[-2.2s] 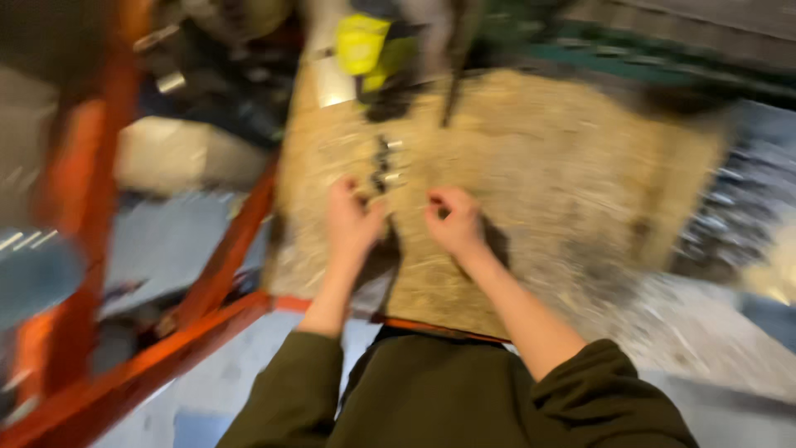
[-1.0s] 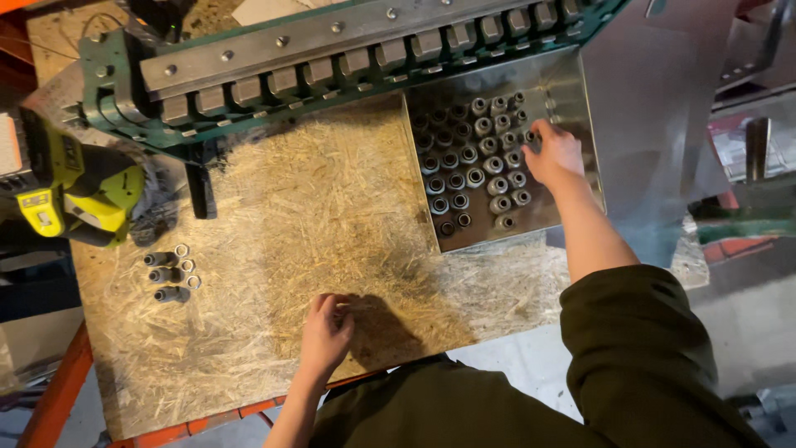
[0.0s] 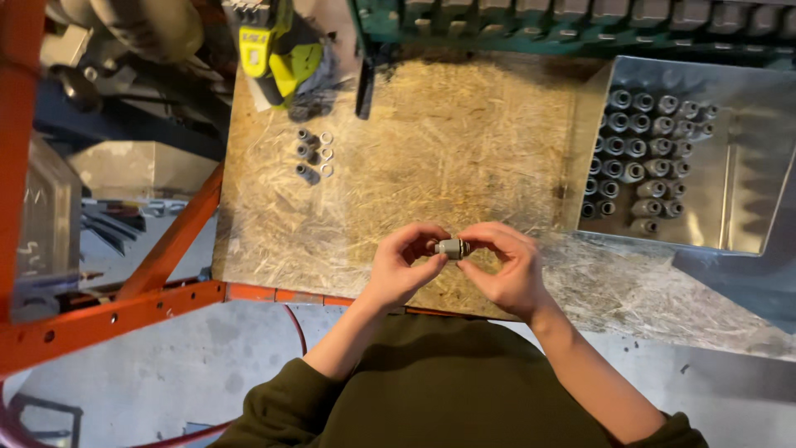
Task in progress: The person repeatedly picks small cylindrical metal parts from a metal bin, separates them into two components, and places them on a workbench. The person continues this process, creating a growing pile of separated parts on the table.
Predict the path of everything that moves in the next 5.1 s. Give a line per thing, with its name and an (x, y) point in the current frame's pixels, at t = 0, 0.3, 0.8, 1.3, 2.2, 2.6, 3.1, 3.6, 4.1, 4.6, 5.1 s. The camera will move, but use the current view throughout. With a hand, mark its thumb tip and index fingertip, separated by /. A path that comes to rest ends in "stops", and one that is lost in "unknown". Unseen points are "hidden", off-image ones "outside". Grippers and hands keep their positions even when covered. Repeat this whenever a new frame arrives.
gray cylindrical fitting: (449, 249) (438, 261) (443, 268) (445, 273) (438, 277) (434, 273) (436, 261) stops
thin silver lock nut: (463, 249) (452, 260) (458, 267) (459, 273) (452, 280) (448, 274) (451, 260) stops
left hand: (452, 258)/(448, 235) (441, 269)/(434, 245) (445, 280)/(442, 257) (447, 281)/(445, 258) (440, 282)/(439, 264) (436, 278)/(435, 258) (442, 267)/(439, 246) (436, 246)/(439, 240) (436, 248)/(437, 241) (438, 255)/(438, 240) (437, 256)/(438, 243)
right hand: (456, 265)/(459, 239) (447, 272)/(449, 250) (452, 282)/(458, 261) (458, 275)/(454, 268) (441, 292)/(448, 271) (443, 288)/(445, 265) (444, 272)/(445, 252) (450, 262)/(450, 245) (442, 276)/(441, 244) (446, 266)/(445, 249) (441, 278)/(441, 249)

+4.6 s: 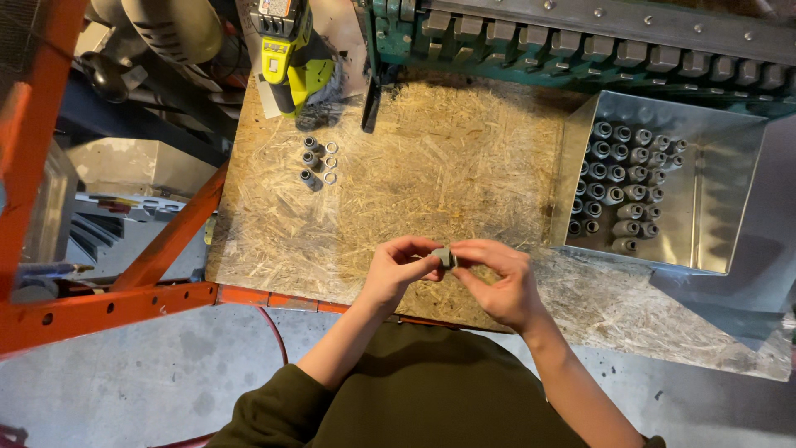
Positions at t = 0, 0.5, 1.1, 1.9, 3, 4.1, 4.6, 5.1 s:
gray cylindrical fitting: (442, 258) (443, 260) (440, 260) (429, 264) (307, 203) stops
thin silver lock nut: (453, 258) (456, 260) (453, 260) (437, 264) (340, 208) (325, 198) stops
left hand: (441, 259)/(440, 245) (439, 261)/(439, 249) (437, 261)/(436, 249) (424, 261)/(427, 254) (317, 205)/(307, 196) (317, 208)/(305, 195) (313, 217)/(303, 198) (399, 261)/(403, 243)
right hand: (450, 268)/(451, 250) (446, 278)/(448, 249) (448, 273)/(453, 248) (442, 269)/(436, 273) (343, 217)/(344, 198) (332, 208)/(332, 195) (388, 221)/(378, 206) (634, 235)/(637, 224)

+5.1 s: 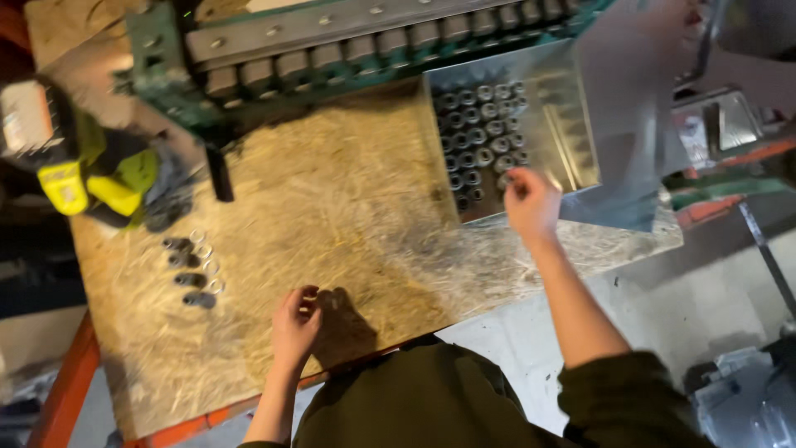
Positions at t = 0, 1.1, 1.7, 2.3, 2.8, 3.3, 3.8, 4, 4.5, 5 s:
gray cylindrical fitting: (520, 105) (546, 95) (363, 299) (329, 331) (323, 337) (325, 336) (328, 338) (332, 336) (343, 332) (337, 332)
thin silver lock nut: hidden hidden (378, 289) (352, 314) (345, 319) (346, 321) (348, 325) (351, 321) (362, 318) (359, 317)
left hand: (320, 308)/(316, 288) (332, 308)/(333, 295) (366, 307)/(354, 279) (345, 331)/(333, 307) (343, 334)/(332, 313) (342, 330)/(333, 311) (345, 331)/(336, 310) (348, 331)/(338, 310) (356, 327)/(347, 307) (353, 323)/(342, 303)
right hand: (510, 183)/(508, 173) (533, 104)/(545, 89) (369, 301)/(373, 282) (347, 325)/(345, 309) (344, 329)/(338, 313) (343, 344)/(335, 306) (345, 340)/(339, 315) (350, 327)/(345, 313) (357, 339)/(350, 306) (356, 330)/(349, 308)

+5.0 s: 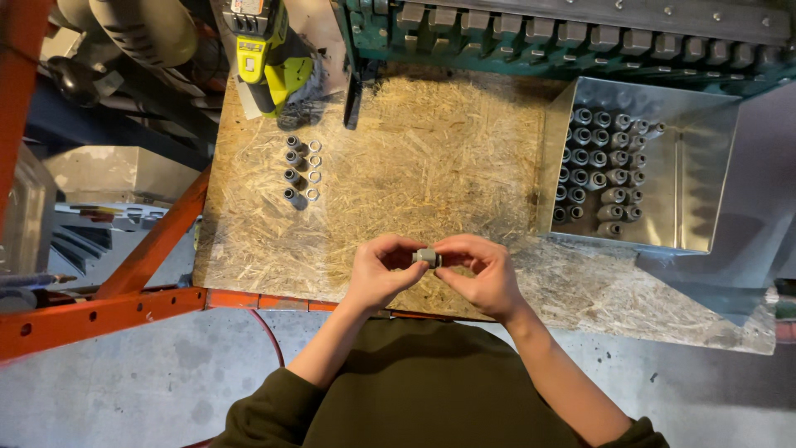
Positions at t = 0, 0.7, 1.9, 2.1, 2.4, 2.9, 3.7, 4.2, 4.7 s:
gray cylindrical fitting: (424, 258) (424, 252) (423, 251) (424, 252) (424, 253) (425, 249) (285, 226) (286, 218) (288, 216)
thin silver lock nut: (439, 259) (438, 253) (438, 251) (439, 252) (437, 253) (444, 252) (387, 248) (323, 225) (311, 216)
left hand: (427, 264)/(423, 244) (426, 263)/(421, 243) (427, 261)/(421, 242) (427, 261)/(422, 242) (427, 261)/(423, 242) (426, 253)/(423, 242) (302, 229)/(288, 217) stops
right hand: (432, 269)/(434, 248) (431, 267)/(434, 244) (436, 259)/(432, 246) (430, 269)/(433, 240) (435, 263)/(436, 246) (444, 262)/(439, 264) (388, 257)/(389, 238) (331, 233)/(330, 214) (321, 224)/(324, 216)

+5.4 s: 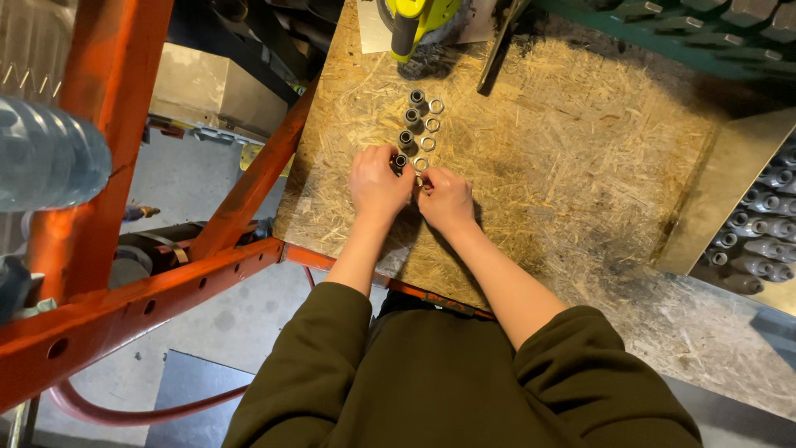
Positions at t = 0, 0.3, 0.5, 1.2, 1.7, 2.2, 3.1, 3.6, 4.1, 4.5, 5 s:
gray cylindrical fitting: outside outside outside outside outside outside outside (596, 285) (571, 284) (576, 290) (576, 291)
thin silver lock nut: hidden hidden hidden hidden hidden hidden hidden (612, 294) (590, 292) (603, 304) (610, 307)
left hand: (409, 168)/(394, 155) (404, 164)/(394, 151) (404, 167)/(390, 152) (393, 192)/(375, 173) (472, 242)/(474, 227) (550, 262)/(553, 251) (521, 267)/(527, 257) (576, 288)/(586, 257) (582, 302)/(584, 272) (579, 301)/(573, 278) (577, 301)/(574, 275)
right hand: (416, 185)/(423, 181) (417, 185)/(423, 179) (415, 184)/(424, 176) (415, 190)/(420, 175) (544, 243)/(547, 230) (773, 282)/(788, 276) outside (594, 298)/(621, 277) (572, 301)/(583, 280) (589, 313)/(609, 300) (592, 319)/(613, 294)

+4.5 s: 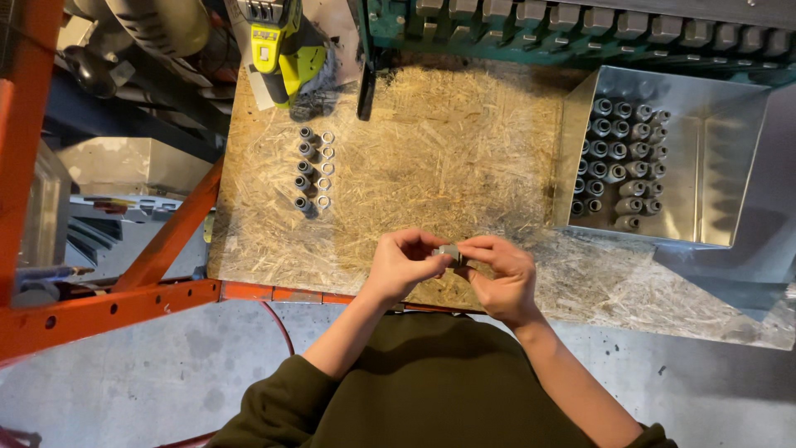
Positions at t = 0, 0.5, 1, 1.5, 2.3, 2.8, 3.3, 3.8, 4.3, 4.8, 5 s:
gray cylindrical fitting: (446, 253) (443, 253) (438, 254) (439, 250) (441, 241) (441, 242) (439, 246) (437, 241) (434, 247) (417, 261) (405, 265)
thin silver lock nut: (459, 254) (458, 253) (452, 255) (452, 250) (452, 240) (451, 242) (447, 246) (445, 240) (447, 246) (424, 260) (408, 267)
left hand: (450, 261)/(445, 244) (447, 261)/(443, 240) (441, 259)/(437, 241) (441, 249)/(440, 240) (441, 238)/(440, 236) (440, 238)/(438, 235) (441, 240)/(440, 239) (438, 237)/(435, 240) (432, 236)/(430, 246) (423, 243)/(424, 252) (406, 250)/(407, 265)
right hand: (453, 266)/(459, 248) (449, 268)/(455, 240) (447, 265)/(449, 245) (449, 256)/(453, 238) (446, 256)/(452, 231) (447, 256)/(442, 230) (453, 254)/(443, 254) (442, 251)/(449, 223) (446, 255)/(437, 249) (430, 267)/(422, 260) (415, 270)/(406, 278)

